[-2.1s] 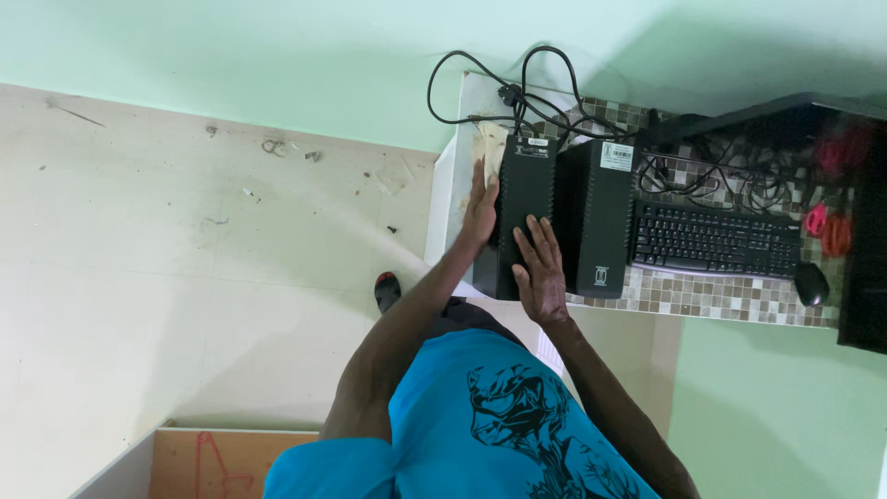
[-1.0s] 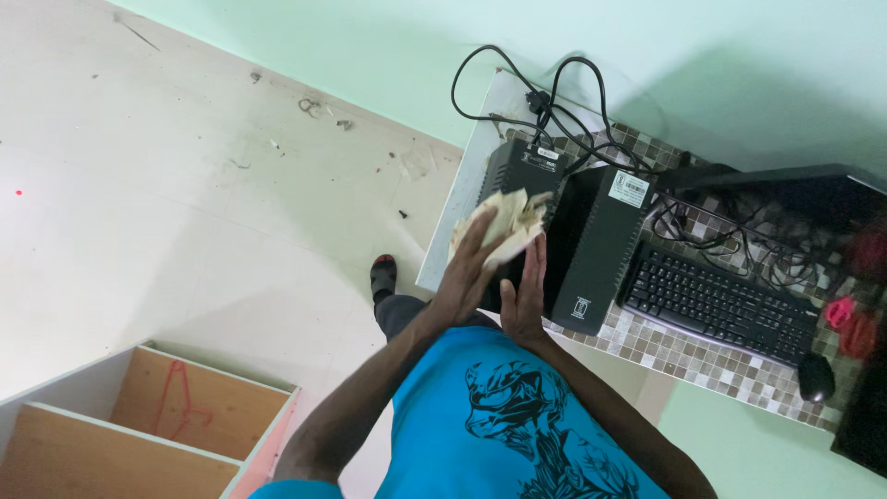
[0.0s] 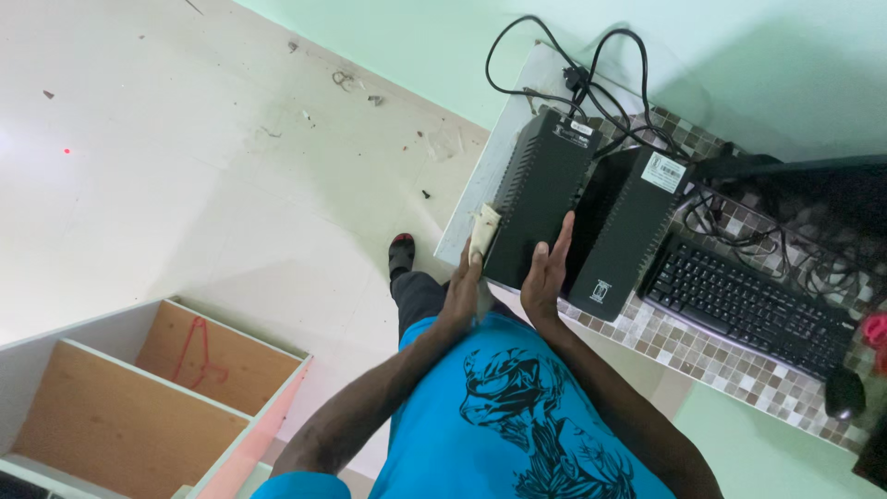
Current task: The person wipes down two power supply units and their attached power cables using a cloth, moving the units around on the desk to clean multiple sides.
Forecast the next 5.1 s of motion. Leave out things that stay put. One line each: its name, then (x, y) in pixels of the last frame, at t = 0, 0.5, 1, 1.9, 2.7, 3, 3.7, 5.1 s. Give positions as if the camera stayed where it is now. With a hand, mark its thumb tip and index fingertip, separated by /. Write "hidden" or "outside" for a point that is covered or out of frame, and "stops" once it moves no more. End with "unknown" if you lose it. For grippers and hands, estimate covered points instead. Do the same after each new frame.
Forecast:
cream cleaning cloth: (484, 231) (543, 192) (593, 126) (548, 149) (581, 143) (551, 130) (611, 147) (552, 269)
left hand: (477, 256)/(478, 240) (545, 217)/(557, 185) (578, 113)/(586, 100) (552, 143)/(538, 155) (590, 149)/(610, 145) (535, 118)/(547, 126) (608, 151)/(620, 149) (558, 244)/(559, 257)
right hand: (542, 244)/(569, 215) (547, 246)/(562, 219) (529, 233)/(566, 202) (523, 231)/(553, 204) (527, 233)/(556, 207) (525, 232)/(555, 207) (546, 234)/(577, 210) (558, 274)/(553, 258)

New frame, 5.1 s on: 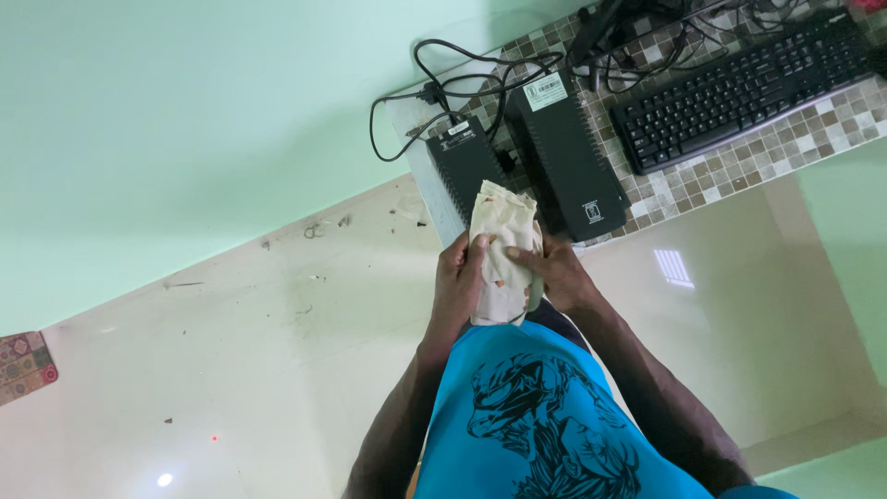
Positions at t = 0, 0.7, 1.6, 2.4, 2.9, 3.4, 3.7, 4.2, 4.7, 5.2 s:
cream cleaning cloth: (503, 252) (519, 292) (532, 272) (565, 263) (534, 265) (531, 273) (558, 262) (597, 241) (595, 246) (609, 194)
left hand: (483, 238)/(499, 240) (504, 259)/(520, 242) (529, 268)/(526, 252) (542, 235)/(543, 205) (550, 221)/(551, 187) (549, 220)/(550, 189) (548, 221)/(550, 191) (550, 225)/(553, 195) (549, 225)/(553, 196) (547, 229)/(531, 191)
right hand: (510, 252)/(502, 238) (547, 291)/(536, 288) (548, 279)/(561, 251) (551, 259)/(571, 245) (532, 268)/(517, 269) (553, 262)/(522, 255) (553, 259)/(539, 263) (599, 237)/(579, 232) (599, 241)/(582, 243) (608, 191)/(601, 185)

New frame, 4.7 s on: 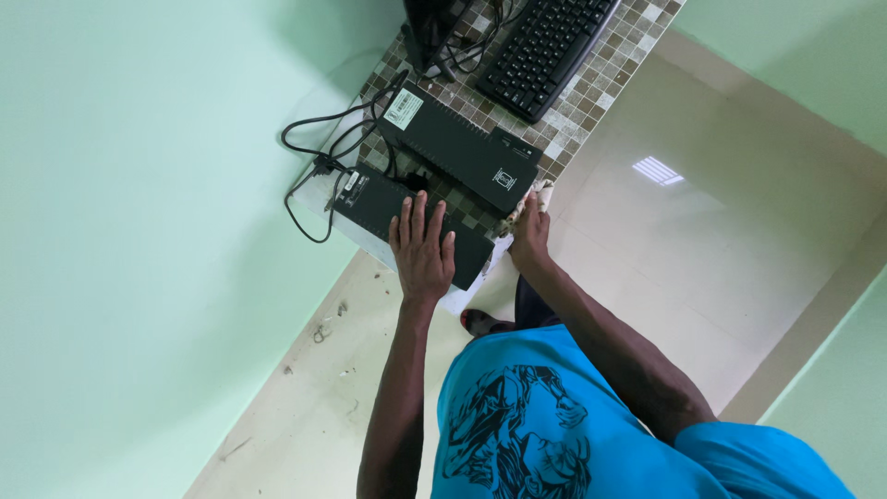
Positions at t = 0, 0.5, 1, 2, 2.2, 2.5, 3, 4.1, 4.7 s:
cream cleaning cloth: (538, 200) (500, 162) (419, 113) (444, 132) (444, 139) (409, 111) (464, 152) (336, 123) (382, 144)
left hand: (450, 231)/(440, 202) (448, 237)/(415, 212) (458, 201)/(408, 193) (450, 197)/(406, 189) (455, 196)/(409, 188) (453, 197)/(408, 192) (444, 197)/(400, 193) (494, 215)/(424, 224) (495, 225)/(442, 213)
right hand: (536, 195)/(526, 201) (494, 163)/(491, 156) (413, 121)/(416, 128) (448, 140)/(456, 164) (445, 145)/(436, 135) (401, 118)/(396, 121) (470, 165)/(461, 169) (379, 174)/(376, 158) (432, 171)/(392, 159)

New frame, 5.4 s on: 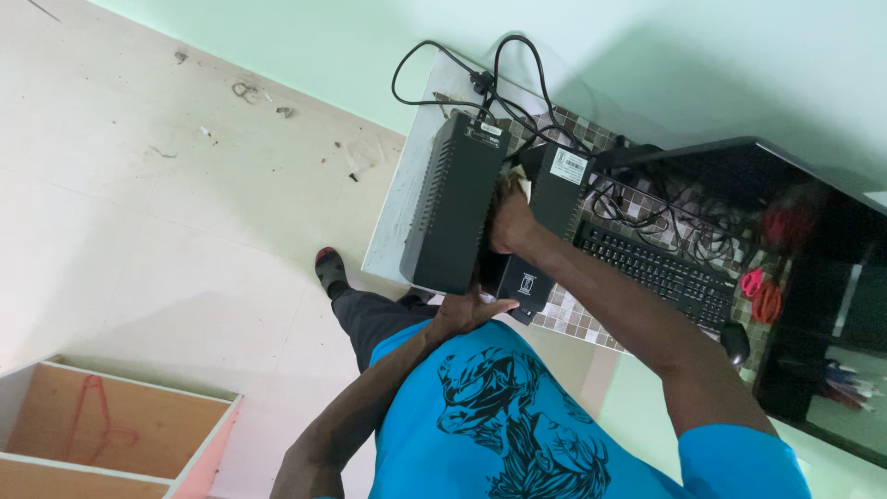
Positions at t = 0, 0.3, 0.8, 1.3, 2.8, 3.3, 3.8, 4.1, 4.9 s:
cream cleaning cloth: (518, 184) (511, 210) (516, 175) (488, 277) (574, 295) (587, 230) (618, 195) (611, 189) (536, 144)
bunch of black power cables: (488, 85) (488, 85) (488, 85) (488, 85) (488, 85) (488, 85) (488, 85) (516, 114) (519, 94)
left hand: (510, 316)/(505, 278) (507, 317)/(482, 259) (495, 315)/(476, 271) (469, 336)/(467, 312) (513, 284)/(520, 265) (542, 231)/(548, 213) (581, 148)/(589, 134) (584, 130)/(572, 141) (582, 88)/(573, 92)
right hand: (496, 235)/(481, 197) (473, 240)/(476, 205) (497, 221)/(498, 208) (470, 308)/(473, 296) (564, 313)/(584, 282) (576, 251)/(608, 216) (607, 200)/(623, 185) (591, 206)/(601, 190) (545, 170)/(550, 160)

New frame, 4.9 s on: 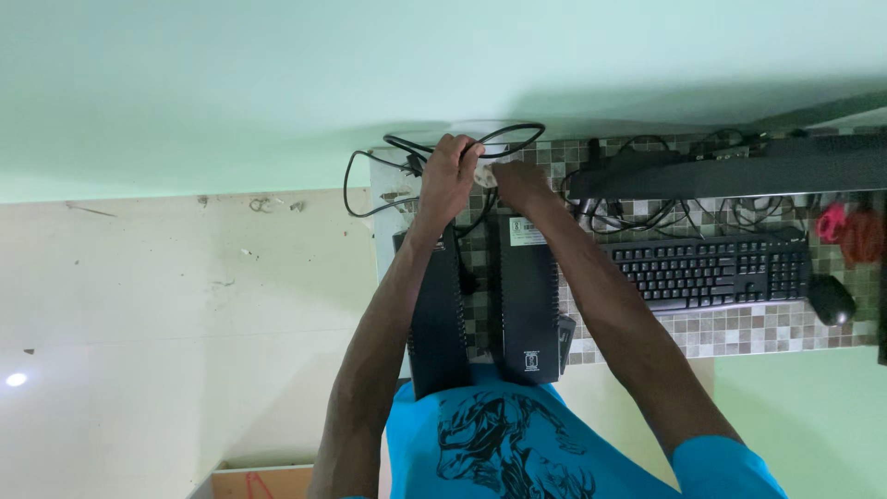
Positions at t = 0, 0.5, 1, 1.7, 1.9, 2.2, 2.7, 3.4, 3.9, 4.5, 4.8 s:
cream cleaning cloth: (486, 176) (513, 143) (528, 157) (493, 189) (488, 188) (516, 200) (533, 241) (529, 337) (526, 265) (507, 295) (508, 291)
bunch of black power cables: (441, 150) (425, 151) (432, 159) (427, 161) (421, 164) (423, 168) (429, 170) stops
left hand: (479, 148)/(476, 150) (466, 147)/(460, 147) (495, 163)/(488, 158) (478, 164)/(475, 150) (471, 176)/(467, 164) (463, 178)/(465, 168) (502, 230)/(504, 207) (521, 294)/(517, 263) (509, 294)/(493, 255) (494, 361)/(478, 322) (484, 363)/(474, 324)
right hand: (504, 198)/(508, 185) (508, 161)/(512, 144) (521, 169)/(517, 149) (493, 195)/(513, 198) (497, 200)/(506, 192) (514, 215)/(533, 220) (514, 266)/(505, 229) (514, 358)/(515, 320) (513, 270)/(512, 240) (511, 305)/(510, 270) (506, 297)/(520, 264)

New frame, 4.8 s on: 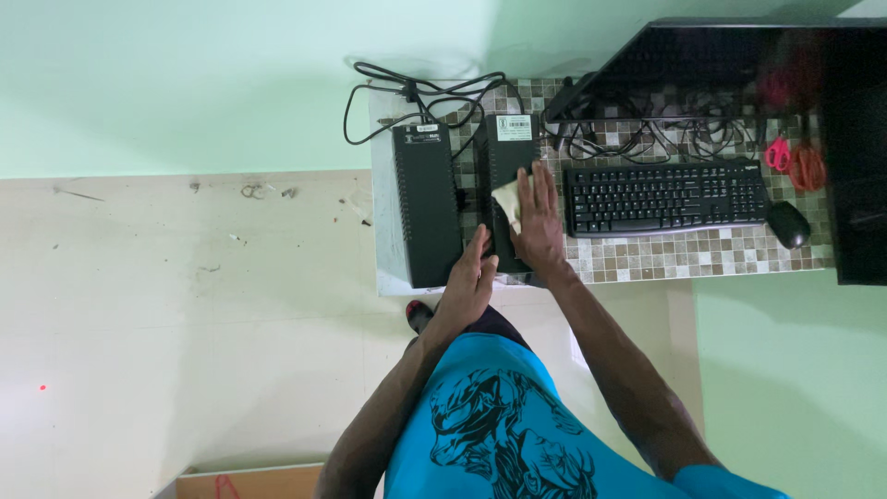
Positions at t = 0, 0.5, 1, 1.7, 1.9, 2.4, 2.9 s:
cream cleaning cloth: (511, 201) (545, 270) (533, 276) (520, 286) (521, 287) (543, 276) (545, 258)
small black adapter box: (561, 257) (561, 257) (561, 257) (561, 257) (561, 257) (569, 244) (572, 228)
left hand: (494, 261)/(481, 226) (496, 260)/(487, 224) (510, 266)/(498, 230) (512, 270)/(504, 235) (513, 272)/(504, 236) (511, 265)/(501, 234) (514, 256)/(501, 233)
right hand: (510, 212)/(522, 168) (555, 263)/(547, 254) (564, 269)/(534, 248) (522, 278)/(520, 267) (522, 282)/(523, 271) (531, 279)/(557, 252) (542, 269)/(557, 241)

